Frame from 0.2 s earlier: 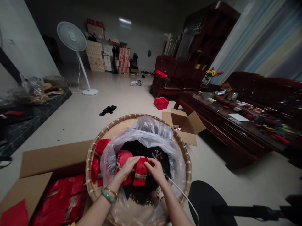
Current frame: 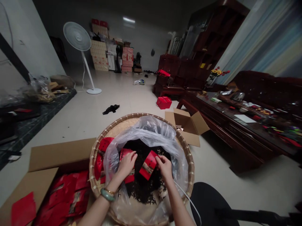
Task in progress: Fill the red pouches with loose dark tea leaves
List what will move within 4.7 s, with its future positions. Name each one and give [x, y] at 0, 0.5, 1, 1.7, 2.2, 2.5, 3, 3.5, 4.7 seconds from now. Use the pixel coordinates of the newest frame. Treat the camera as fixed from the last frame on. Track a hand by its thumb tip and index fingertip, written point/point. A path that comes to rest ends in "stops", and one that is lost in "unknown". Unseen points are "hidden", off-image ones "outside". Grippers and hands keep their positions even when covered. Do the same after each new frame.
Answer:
red tea pouch: hidden [129, 162] [140, 162] [142, 165] [146, 157] [142, 165] [145, 165] [134, 155] [133, 154]
left hand: [136, 155]/[137, 153] [127, 162]/[130, 157] [142, 161]/[143, 161] [145, 161]/[146, 159] [140, 156]/[142, 153] [137, 151]/[144, 156] [141, 171]/[146, 158] [136, 158]/[134, 149] [135, 156]/[133, 148]
right hand: [155, 156]/[155, 159] [142, 159]/[141, 155] [148, 157]/[146, 150] [149, 159]/[147, 154] [147, 159]/[146, 157] [147, 161]/[140, 161] [146, 157]/[139, 160] [151, 168]/[150, 166] [144, 159]/[145, 154]

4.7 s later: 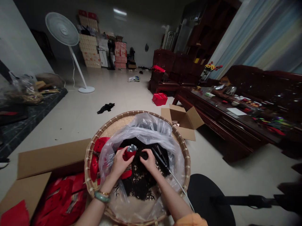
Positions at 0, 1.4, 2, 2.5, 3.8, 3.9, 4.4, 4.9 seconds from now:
red tea pouch: [129, 153] [141, 159] [142, 156] [143, 156] [138, 157] stops
handful of dark tea leaves: [144, 156] [151, 150] [148, 150] [148, 151] [158, 149] [154, 153] hidden hidden
left hand: [132, 155]/[129, 147] [141, 162]/[141, 151] [142, 160]/[142, 148] [142, 160]/[143, 149] [142, 157]/[137, 148] [141, 157]/[137, 147] [140, 157]/[138, 147] [141, 159]/[140, 147]
right hand: [141, 157]/[142, 153] [159, 143]/[155, 144] [155, 141]/[149, 145] [155, 141]/[150, 145] [163, 142]/[160, 147] [158, 146]/[156, 148] [144, 152]/[143, 150] [143, 153]/[142, 150]

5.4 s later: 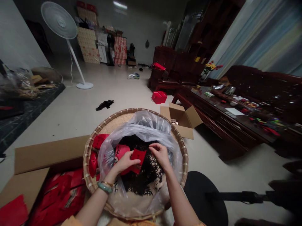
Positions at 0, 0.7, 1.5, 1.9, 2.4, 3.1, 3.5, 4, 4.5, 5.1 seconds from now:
red tea pouch: [137, 161] [140, 159] [141, 163] [141, 161] [140, 167] [140, 166] [138, 155] [142, 156] [148, 156] [154, 157]
left hand: [141, 161]/[141, 156] [139, 170]/[141, 163] [144, 164]/[145, 158] [145, 156]/[145, 152] [143, 154]/[141, 156] [144, 158]/[144, 156] [142, 154]/[139, 150] [136, 150]/[136, 150] [139, 147]/[138, 151] [147, 155]/[148, 160]
right hand: [149, 148]/[148, 148] [143, 153]/[144, 155] [145, 153]/[146, 158] [144, 153]/[144, 151] [143, 154]/[145, 158] [143, 154]/[145, 158] [142, 162]/[144, 152] [148, 161]/[148, 157] [153, 171]/[155, 151] [167, 152]/[160, 149]

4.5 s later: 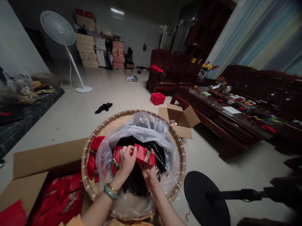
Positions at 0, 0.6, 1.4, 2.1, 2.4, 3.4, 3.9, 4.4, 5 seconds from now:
red tea pouch: [144, 156] [151, 156] [140, 157] [149, 152] [153, 153] [139, 160] [138, 161] [138, 163] [140, 161]
handful of dark tea leaves: hidden hidden hidden [135, 163] [134, 161] [126, 155] [126, 155] [127, 154] hidden
left hand: [135, 148]/[135, 152] [143, 154]/[145, 160] [133, 154]/[135, 152] [133, 155]/[134, 152] [133, 153]/[134, 150] [120, 148]/[129, 152] [117, 150]/[130, 152] [118, 146]/[130, 146] [128, 148]/[126, 134]
right hand: [148, 169]/[151, 150] [163, 151]/[156, 149] [140, 160]/[145, 147] [157, 149]/[154, 144] [164, 146]/[155, 147] [149, 153]/[141, 153] [147, 156]/[140, 155] [146, 156]/[138, 157] [147, 153]/[141, 154]

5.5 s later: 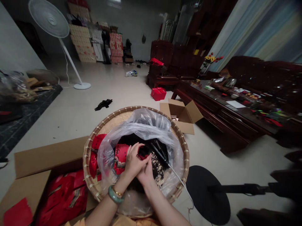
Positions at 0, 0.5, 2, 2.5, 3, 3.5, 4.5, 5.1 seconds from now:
red tea pouch: [143, 153] [142, 153] [141, 162] [133, 153] [136, 154] [135, 154] [138, 155] [139, 157]
left hand: [148, 154]/[144, 145] [141, 155]/[138, 138] [145, 156]/[146, 153] [137, 156]/[133, 151] [138, 159]/[136, 153] [137, 158]/[135, 151] [140, 160]/[140, 156] [141, 161]/[142, 155]
right hand: [148, 152]/[138, 152] [142, 155]/[146, 143] [143, 150]/[146, 152] [147, 165]/[145, 155] [151, 156]/[150, 155] [144, 161]/[142, 157] [143, 153]/[140, 148] [148, 154]/[140, 146]

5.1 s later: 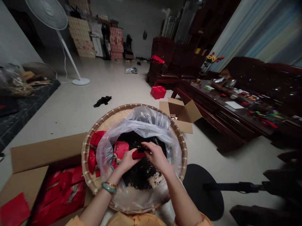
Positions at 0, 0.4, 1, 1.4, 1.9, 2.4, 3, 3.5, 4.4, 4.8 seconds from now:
red tea pouch: [138, 154] [139, 155] [136, 153] [138, 155] [139, 155] [139, 160] [142, 165] [139, 161] [139, 168] [139, 169]
black handheld heat sealer with white cord: [159, 146] [159, 146] [159, 146] [159, 146] [159, 146] [159, 146] [159, 146] [156, 150] [148, 155] [147, 154]
left hand: [140, 159]/[141, 153] [140, 159]/[140, 154] [140, 157]/[138, 151] [141, 162]/[139, 155] [142, 162]/[141, 156] [145, 163]/[144, 153] [147, 161]/[146, 157] [145, 160]/[144, 155] [146, 167]/[146, 161] [146, 167]/[145, 161]
right hand: [147, 152]/[139, 144] [147, 150]/[141, 143] [151, 148]/[147, 142] [144, 148]/[143, 148] [143, 148]/[142, 149] [145, 150]/[144, 145] [146, 148]/[145, 151] [155, 151]/[157, 142] [147, 160]/[145, 152] [146, 159]/[145, 152]

